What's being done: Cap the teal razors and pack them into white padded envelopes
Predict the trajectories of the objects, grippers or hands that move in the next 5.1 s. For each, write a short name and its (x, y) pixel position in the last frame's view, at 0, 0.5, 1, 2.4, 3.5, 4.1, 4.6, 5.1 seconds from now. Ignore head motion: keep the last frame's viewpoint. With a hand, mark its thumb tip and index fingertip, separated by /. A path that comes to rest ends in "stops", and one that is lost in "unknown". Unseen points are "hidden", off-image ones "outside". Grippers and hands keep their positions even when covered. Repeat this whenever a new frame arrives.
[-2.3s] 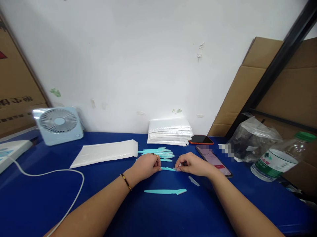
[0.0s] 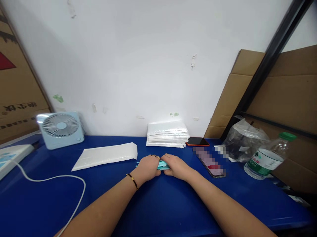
white padded envelope: (106, 155) (106, 155) (106, 155) (106, 155) (144, 183) (149, 165) (140, 163) (151, 145)
bunch of teal razors: (160, 165) (156, 155) (158, 160) (179, 157) (188, 147) (185, 147) (176, 142) (165, 129)
left hand: (158, 171)/(158, 165) (168, 156)/(167, 150) unknown
right hand: (166, 171)/(162, 164) (150, 142)/(147, 143) (150, 151)/(152, 150) (174, 159)/(173, 159) (186, 136)/(188, 139) (180, 136)/(182, 142) (165, 139)/(164, 139) (153, 133)/(154, 119)

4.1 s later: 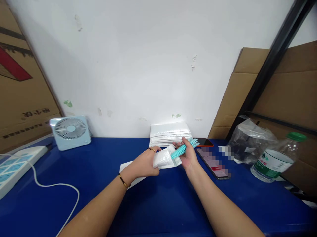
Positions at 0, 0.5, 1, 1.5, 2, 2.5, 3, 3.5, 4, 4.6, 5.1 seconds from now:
white padded envelope: (151, 166) (142, 163) (151, 147) (159, 166) (163, 212) (163, 205) (163, 181) (121, 143) (126, 140) stops
white padded envelope: (169, 128) (169, 128) (169, 128) (169, 128) (169, 128) (169, 128) (169, 128) (169, 128) (170, 128) (148, 146) (144, 142)
bunch of teal razors: (184, 149) (175, 144) (164, 131) hidden hidden hidden hidden hidden hidden hidden hidden
left hand: (157, 170)/(162, 154) (161, 164)/(163, 143) (159, 149)/(155, 133) (170, 156)/(171, 135) outside/(176, 236) outside (163, 196)/(166, 186) (135, 148)/(129, 147) (132, 141)/(128, 140) (139, 138)/(152, 140) unknown
right hand: (181, 137)/(183, 143) (166, 141)/(165, 140) (153, 135)/(154, 121) (180, 154)/(172, 141) outside outside/(173, 233) (173, 187)/(169, 182) (162, 165)/(162, 156) (190, 127)/(192, 127) (169, 148)/(167, 148) (170, 162)/(167, 162)

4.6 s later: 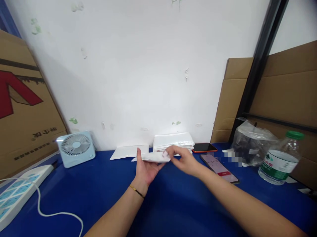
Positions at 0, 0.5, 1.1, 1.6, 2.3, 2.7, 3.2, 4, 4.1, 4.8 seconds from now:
white padded envelope: (153, 157) (150, 153) (144, 147) (128, 140) (142, 132) (127, 181) (130, 179) stops
bunch of teal razors: hidden hidden (173, 175) (169, 167) (175, 176) (175, 176) (186, 178) (182, 191) stops
teal razor: hidden hidden hidden hidden hidden hidden hidden (177, 173) (175, 171) (172, 166)
right hand: (173, 157)/(171, 157) (176, 171)/(173, 171) (172, 161)/(168, 162) (172, 158)/(174, 165) (180, 158)/(183, 167) (190, 170)/(190, 168) (203, 181)/(200, 179) (185, 174)/(184, 172) (184, 172)/(184, 171) (186, 173)/(187, 172)

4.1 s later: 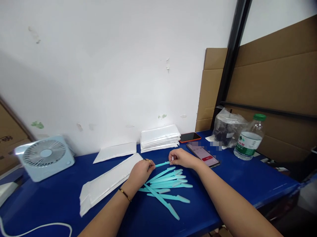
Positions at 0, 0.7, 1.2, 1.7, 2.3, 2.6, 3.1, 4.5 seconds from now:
teal razor: hidden hidden (166, 175) (161, 164) (156, 165) (159, 164) (159, 164) hidden
teal razor: hidden hidden hidden (165, 176) (165, 176) (162, 169) hidden hidden
left hand: (155, 166)/(155, 168) (152, 167)/(151, 169) (162, 176)/(159, 175) (154, 166)/(154, 167) (148, 164)/(148, 162) (157, 172)/(157, 172) (159, 174)/(157, 174) (163, 184)/(160, 184)
right hand: (171, 163)/(172, 162) (173, 164)/(175, 163) (176, 174)/(176, 170) (174, 163)/(175, 162) (177, 165)/(176, 162) (174, 171)/(175, 168) (179, 177)/(178, 174) (182, 185)/(180, 181)

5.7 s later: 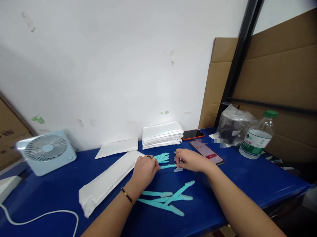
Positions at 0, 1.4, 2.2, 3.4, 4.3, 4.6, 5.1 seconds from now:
teal razor: (177, 194) (143, 190) hidden hidden hidden hidden hidden
teal razor: (161, 206) (161, 206) (161, 206) (163, 177) hidden hidden hidden
teal razor: hidden hidden hidden hidden (157, 163) (157, 167) (164, 191)
left hand: (159, 166)/(157, 169) (151, 173)/(146, 171) (168, 190)/(165, 183) (163, 181)/(160, 182) (155, 167)/(153, 166) (159, 169)/(157, 169) (161, 178)/(159, 174)
right hand: (180, 165)/(180, 165) (180, 158)/(179, 158) (178, 155)/(176, 156) (175, 162)/(172, 161) (172, 156)/(172, 157) (169, 161)/(170, 163) (181, 172)/(179, 170)

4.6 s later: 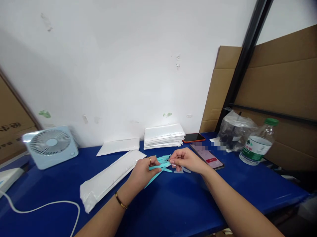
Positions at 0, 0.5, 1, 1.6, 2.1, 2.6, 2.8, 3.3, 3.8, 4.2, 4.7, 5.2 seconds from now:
teal razor: (159, 167) (163, 190) stops
teal razor: hidden hidden hidden (161, 170) (161, 171) (160, 170) (161, 170) (168, 190) stops
teal razor: hidden hidden hidden hidden hidden hidden hidden hidden hidden (163, 169) (167, 185) (167, 185)
clear razor cap: hidden hidden hidden hidden hidden hidden hidden (188, 168) (185, 169) (174, 167) (180, 191) (180, 191)
left hand: (161, 169)/(159, 168) (162, 178)/(160, 174) (160, 167)/(159, 172) (158, 175)/(152, 182) (157, 177)/(150, 182) (155, 175)/(149, 180) (156, 176)/(149, 182) (164, 182)/(162, 186) (154, 173)/(153, 175) (155, 170)/(155, 172) (156, 174)/(156, 170) (154, 165)/(152, 165)
right hand: (172, 161)/(171, 163) (182, 173)/(180, 172) (186, 168)/(182, 169) (180, 162)/(177, 165) (175, 164)/(174, 170) (178, 162)/(177, 166) (176, 165)/(174, 169) (188, 170)/(188, 169) (190, 172)/(187, 171) (175, 168)/(174, 168) (175, 169)/(175, 169) (173, 157)/(171, 155)

